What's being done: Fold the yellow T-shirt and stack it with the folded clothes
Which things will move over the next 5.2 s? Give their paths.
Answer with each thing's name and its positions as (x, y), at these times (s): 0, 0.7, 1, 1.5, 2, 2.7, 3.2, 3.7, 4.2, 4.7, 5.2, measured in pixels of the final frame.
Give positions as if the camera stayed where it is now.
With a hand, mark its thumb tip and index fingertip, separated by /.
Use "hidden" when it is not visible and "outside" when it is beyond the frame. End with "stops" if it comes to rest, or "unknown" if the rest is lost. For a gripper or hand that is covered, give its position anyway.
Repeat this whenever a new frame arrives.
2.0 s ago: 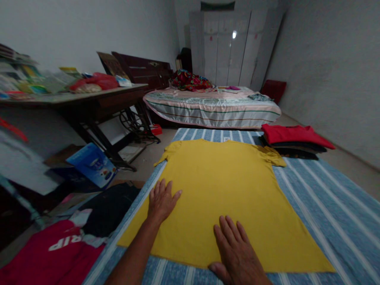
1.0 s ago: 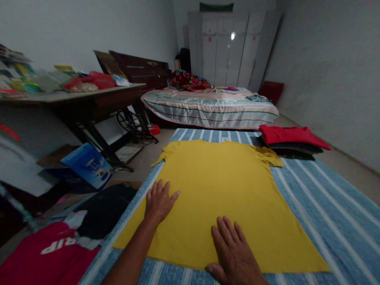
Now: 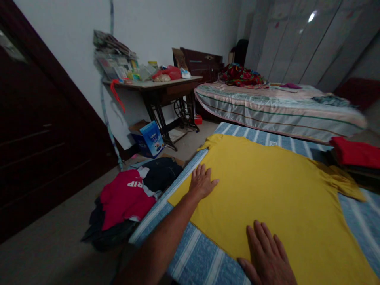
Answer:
left hand: (217, 180)/(210, 170) (218, 181)/(210, 170) (217, 181)/(210, 170) (215, 179)/(209, 168) (220, 181)/(215, 170) (236, 186)/(233, 174) (250, 185)/(244, 171) (253, 187)/(247, 174) unknown
right hand: (242, 259)/(247, 231) (244, 261)/(247, 232) (246, 260)/(247, 232) (276, 202)/(284, 189) (271, 202)/(282, 192) (276, 199)/(280, 190) (276, 197)/(281, 188) (276, 196)/(281, 188) (282, 195)/(278, 188) stops

